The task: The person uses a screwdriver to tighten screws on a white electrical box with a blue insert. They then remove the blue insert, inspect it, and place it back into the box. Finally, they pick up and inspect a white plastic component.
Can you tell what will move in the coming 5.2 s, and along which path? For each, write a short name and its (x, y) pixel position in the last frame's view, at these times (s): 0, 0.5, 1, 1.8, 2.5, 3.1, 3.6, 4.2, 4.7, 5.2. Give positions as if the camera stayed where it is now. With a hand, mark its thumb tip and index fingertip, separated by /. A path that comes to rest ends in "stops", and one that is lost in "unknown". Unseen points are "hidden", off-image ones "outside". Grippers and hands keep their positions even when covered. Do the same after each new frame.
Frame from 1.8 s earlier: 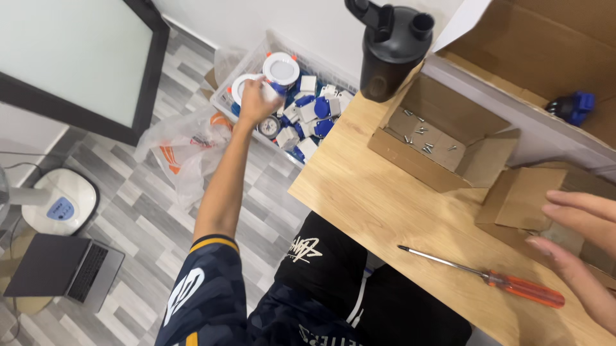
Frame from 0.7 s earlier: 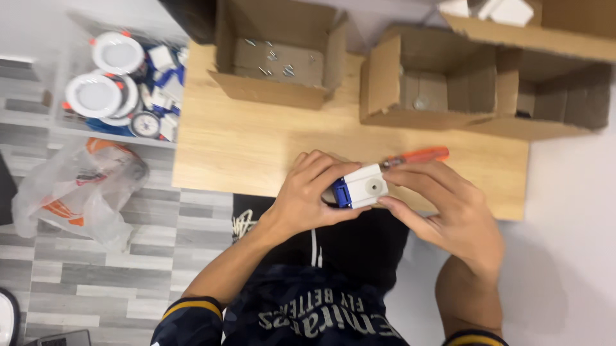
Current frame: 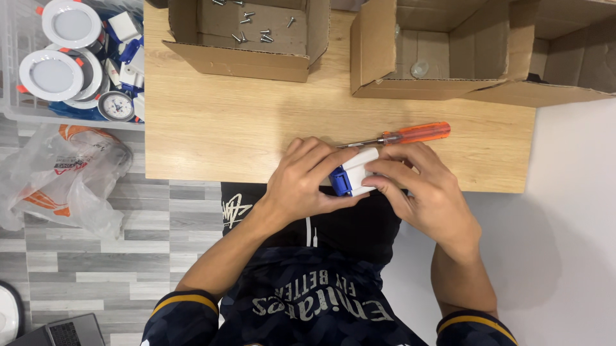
round white plastic cap: (373, 173) (375, 173) (377, 172) (377, 174) hidden hidden hidden hidden (384, 176) (405, 164)
right hand: (367, 180)/(371, 167) (360, 177)/(372, 163) (361, 180)/(377, 165) (371, 181)/(375, 172) (385, 183)/(373, 176) (382, 183)/(375, 175) (377, 184)/(379, 169) (383, 182)/(375, 174) (388, 181)/(376, 174) (407, 172)/(402, 160)

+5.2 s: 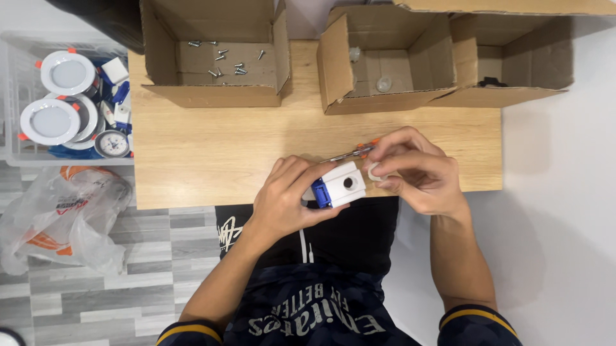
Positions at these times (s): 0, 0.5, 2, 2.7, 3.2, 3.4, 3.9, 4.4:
white electrical box with blue insert: (339, 185) (339, 187) (326, 188) (318, 152) (321, 154) stops
orange-handled screwdriver: (358, 152) (358, 152) (365, 150) (431, 171) (412, 202) stops
round white plastic cap: (375, 172) (407, 136) hidden hidden hidden hidden hidden hidden
left hand: (344, 200)/(336, 163) (346, 200)/(338, 163) (337, 201)/(338, 167) (323, 175)/(309, 119) (341, 177)/(342, 144) stops
right hand: (378, 180)/(371, 169) (382, 151)/(402, 129) (381, 156)/(382, 139) (459, 196)/(459, 183) (454, 219)/(450, 209) (449, 216)/(447, 208) (453, 216)/(449, 208) (449, 207)/(440, 232)

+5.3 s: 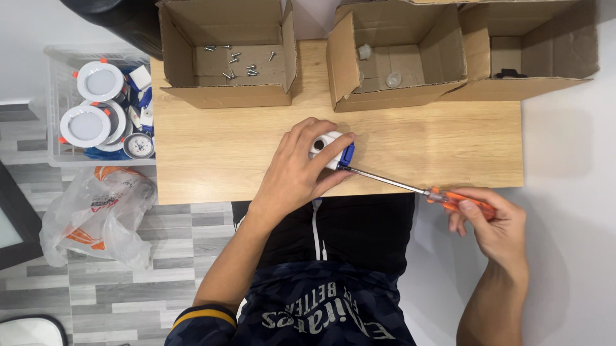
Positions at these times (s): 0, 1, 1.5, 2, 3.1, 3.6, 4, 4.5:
white electrical box with blue insert: (332, 150) (332, 150) (331, 150) (332, 150) (332, 152) (333, 159) stops
orange-handled screwdriver: (424, 192) (426, 190) (425, 190) (431, 186) (427, 195) (436, 187) (431, 193) (426, 194)
left hand: (351, 169)/(350, 136) (332, 172)/(355, 142) (331, 172)/(354, 142) (331, 172)/(353, 143) (340, 180)/(354, 144) (353, 182)/(358, 152) (349, 183)/(357, 156) (349, 183)/(357, 158)
right hand: (467, 200)/(454, 194) (460, 206)/(462, 193) (474, 196)/(455, 187) (460, 210)/(479, 198) (477, 204)/(449, 196) (455, 207)/(477, 204) (466, 208)/(467, 195) (487, 203)/(457, 194)

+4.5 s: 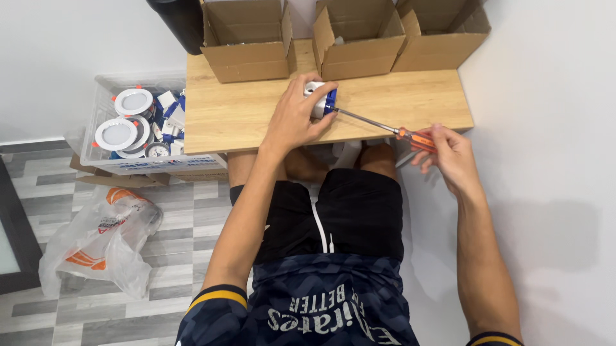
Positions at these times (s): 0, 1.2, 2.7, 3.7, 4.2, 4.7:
white electrical box with blue insert: (321, 99) (319, 97) (312, 74) (314, 81) stops
orange-handled screwdriver: (397, 131) (401, 120) (394, 78) (399, 84) (403, 95) (396, 102)
small silver screw: (332, 108) (334, 110) (272, 37) (275, 28) stops
left hand: (334, 115)/(337, 87) (334, 112)/(335, 83) (261, 32)/(268, 28) (320, 93)/(318, 67) (314, 98)/(323, 71) (326, 92)/(324, 70)
right hand: (440, 124)/(420, 129) (424, 133)/(437, 115) (422, 86)/(429, 79) (437, 76)/(435, 77) (443, 81)/(440, 87) (433, 87)/(431, 92)

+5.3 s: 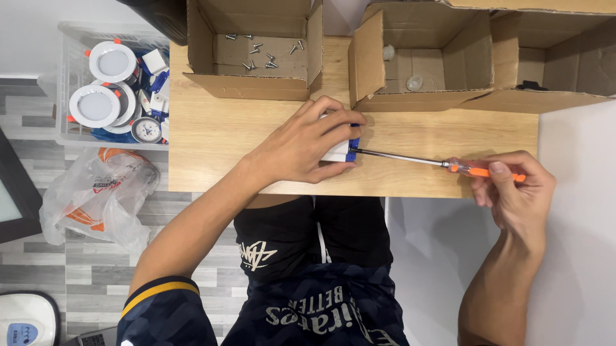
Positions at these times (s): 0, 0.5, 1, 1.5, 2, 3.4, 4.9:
right hand: (497, 161)/(493, 172) (474, 172)/(483, 176) (484, 158)/(477, 154) (463, 184)/(476, 141) (474, 166)/(488, 155) (484, 162)/(485, 153) (489, 162)/(482, 161)

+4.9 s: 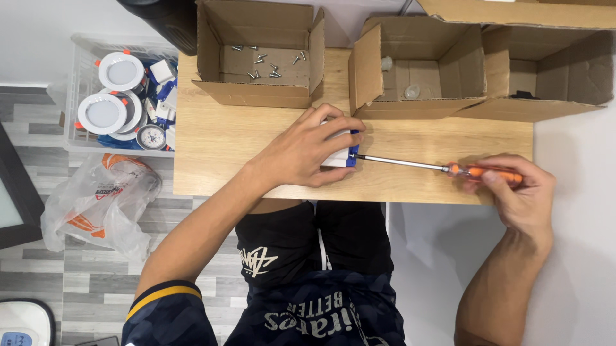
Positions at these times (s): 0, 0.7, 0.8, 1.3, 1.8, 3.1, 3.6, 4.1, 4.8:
white electrical box with blue insert: (339, 152) (336, 150) (336, 148) (340, 138) (340, 138) (345, 152) stops
orange-handled screwdriver: (445, 168) (444, 171) (446, 173) (443, 155) (444, 151) (455, 169) (446, 177) (443, 187) (443, 182)
small silver screw: (352, 156) (352, 159) (351, 159) (353, 143) (294, 76) (278, 63) stops
left hand: (357, 169)/(359, 142) (354, 169)/(356, 143) (354, 175)/(359, 142) (346, 142)/(352, 133) (288, 78)/(294, 76) (363, 169)/(360, 148) (362, 170)/(362, 148) (362, 170)/(364, 151) (353, 168)/(364, 153)
right hand: (486, 170)/(479, 168) (478, 189)/(492, 183) (479, 192)/(494, 193) (481, 169)/(501, 164) (480, 169)/(497, 165) (509, 169)/(511, 168) (497, 179)/(501, 177) (494, 186)/(487, 188) (472, 197)/(486, 186)

